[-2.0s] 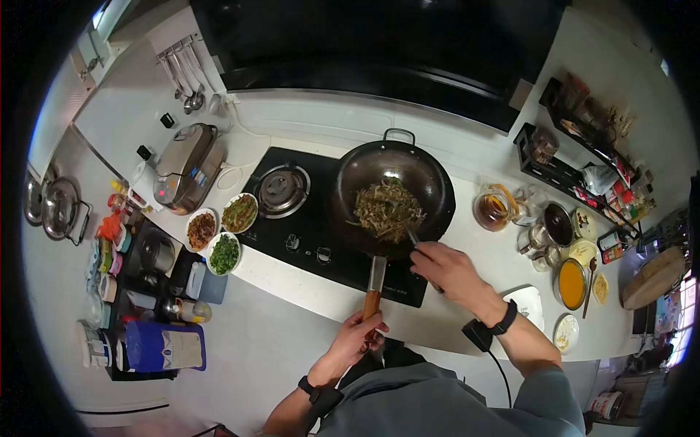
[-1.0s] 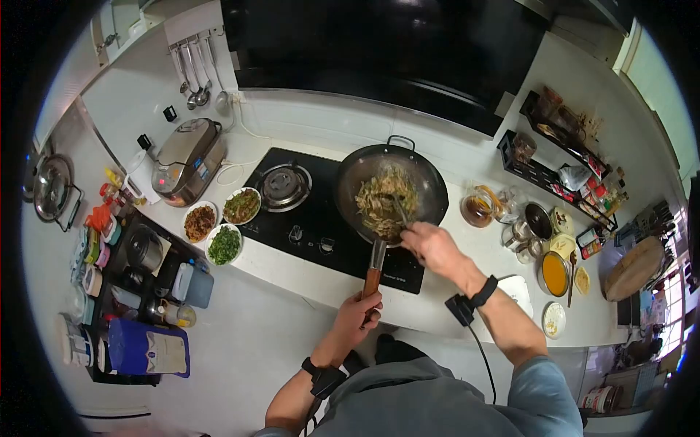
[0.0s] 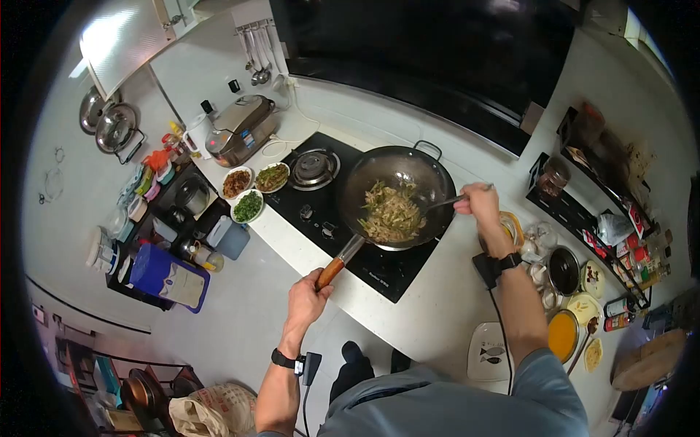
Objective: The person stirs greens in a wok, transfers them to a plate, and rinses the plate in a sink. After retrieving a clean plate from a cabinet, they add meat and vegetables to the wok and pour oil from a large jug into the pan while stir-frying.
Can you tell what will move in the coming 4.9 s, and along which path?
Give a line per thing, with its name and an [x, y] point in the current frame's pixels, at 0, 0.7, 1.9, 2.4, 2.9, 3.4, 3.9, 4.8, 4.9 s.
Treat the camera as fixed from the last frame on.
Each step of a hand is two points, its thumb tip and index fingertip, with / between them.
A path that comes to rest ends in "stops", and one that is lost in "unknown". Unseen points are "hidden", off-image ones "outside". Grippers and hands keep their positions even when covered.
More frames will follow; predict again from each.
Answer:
metal spatula: [442, 203] [407, 203] [401, 237] [393, 235] [397, 228] [394, 223] [388, 228] [398, 216] [390, 227]
right hand: [462, 188]/[460, 193] [425, 215]/[423, 212] [415, 280]/[413, 272] [401, 269]/[403, 268] [404, 265]/[405, 262] [412, 260]/[405, 252] [405, 267]/[399, 259] [411, 252]/[403, 240] [407, 263]/[398, 252]

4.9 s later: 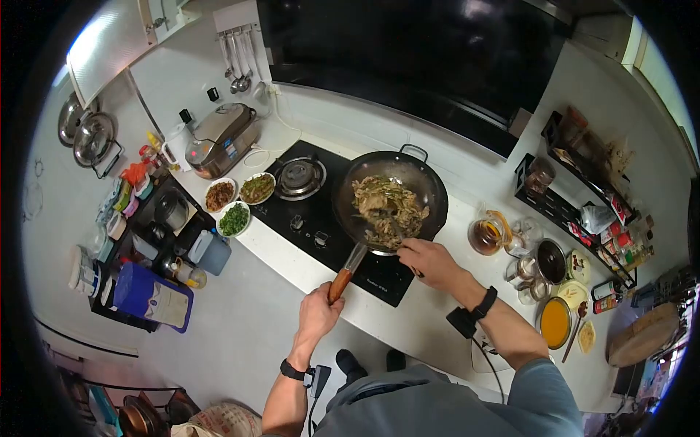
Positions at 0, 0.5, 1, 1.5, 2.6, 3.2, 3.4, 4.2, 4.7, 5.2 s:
metal spatula: [395, 233] [411, 219] [398, 224] [404, 226] [433, 213] [424, 197] [416, 193] [400, 205] [381, 203] [420, 192]
right hand: [413, 266]/[405, 256] [427, 256]/[420, 247] [415, 259]/[411, 254] [425, 249]/[417, 246] [457, 192]/[454, 197] [447, 194]/[443, 195] [429, 206]/[428, 198] [413, 246]/[405, 236] [399, 232]/[388, 225] [440, 187]/[437, 189]

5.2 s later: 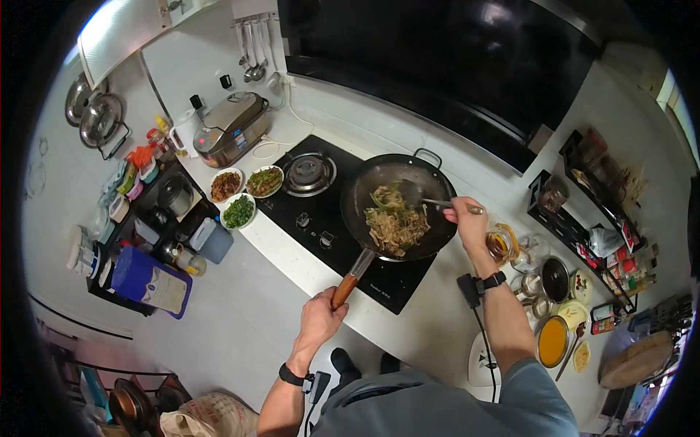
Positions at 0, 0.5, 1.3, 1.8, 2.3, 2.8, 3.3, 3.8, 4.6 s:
metal spatula: [433, 202] [448, 220] [444, 197] [438, 213] [430, 213] [445, 207] [446, 203] [424, 214] [396, 223]
right hand: [454, 198]/[451, 200] [472, 204]/[469, 209] [462, 212]/[460, 209] [453, 230]/[452, 223] [447, 227]/[446, 222] [457, 190]/[454, 200] [461, 184]/[455, 192] [443, 203]/[438, 211] [413, 244]/[411, 241]

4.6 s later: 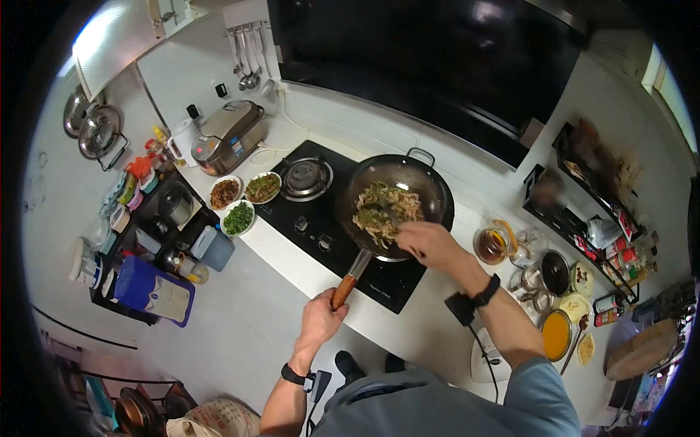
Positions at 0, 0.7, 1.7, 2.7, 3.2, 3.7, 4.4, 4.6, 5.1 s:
metal spatula: [390, 222] [398, 232] [416, 217] [416, 232] [428, 224] [435, 249] [401, 224] [406, 205] [417, 207]
right hand: [408, 242]/[405, 239] [419, 270]/[413, 263] [431, 233]/[420, 221] [438, 271]/[427, 259] [449, 261]/[437, 249] [468, 277]/[454, 271] [414, 229]/[411, 226] [417, 207]/[415, 205] [430, 234]/[424, 225]

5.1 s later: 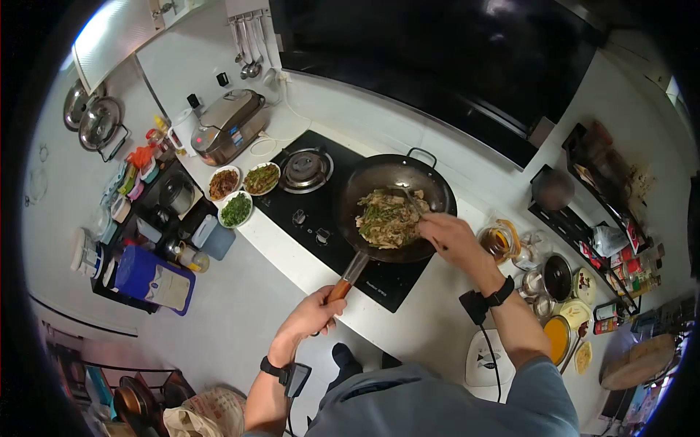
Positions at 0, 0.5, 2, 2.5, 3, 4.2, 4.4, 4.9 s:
metal spatula: [416, 206] [439, 216] [451, 285] [480, 285] [464, 281] [407, 215] [430, 222] [409, 250]
left hand: [347, 304]/[345, 295] [348, 304]/[345, 289] [349, 305]/[343, 293] [351, 305]/[344, 295] [349, 305]/[341, 294] [346, 306]/[339, 299] [345, 304]/[339, 304] [341, 292]/[345, 298]
right hand: [428, 236]/[422, 226] [451, 243]/[448, 234] [475, 337]/[466, 327] [493, 335]/[496, 328] [482, 334]/[479, 322] [424, 255]/[411, 245] [438, 259]/[428, 245] [412, 294]/[403, 278]

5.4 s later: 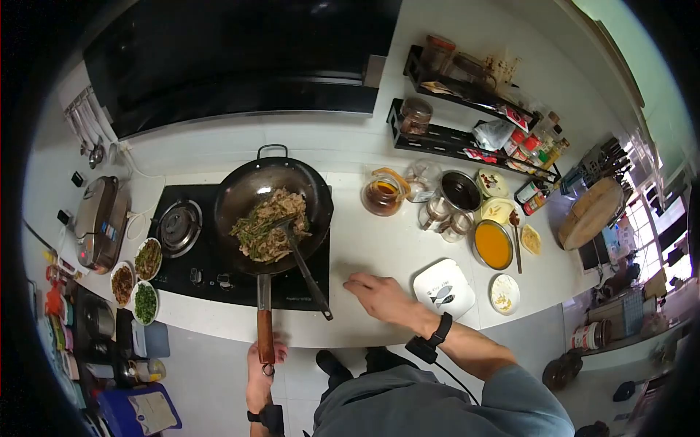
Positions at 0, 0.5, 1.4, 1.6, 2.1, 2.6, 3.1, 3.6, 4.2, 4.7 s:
glass oil pot with wooden handle: [383, 194] [383, 194] [385, 194] [386, 193] [388, 198] [387, 220] [387, 253] [383, 275] [390, 276] [396, 272]
left hand: [264, 336]/[279, 335] [349, 340]/[347, 339] [375, 329]/[370, 332] [372, 328]/[368, 329] [372, 323]/[368, 323] [375, 318]/[373, 318] [365, 283]/[369, 280] [364, 291]/[376, 283] [367, 292]/[382, 287] [372, 287]/[394, 287]
right hand: [362, 295]/[347, 285] [407, 229]/[406, 223] [403, 183]/[403, 187] [403, 180]/[401, 188] [404, 189]/[406, 196] [407, 217]/[412, 220] [414, 258]/[415, 250] [422, 292]/[421, 281] [427, 294]/[425, 282] [428, 290]/[428, 279]

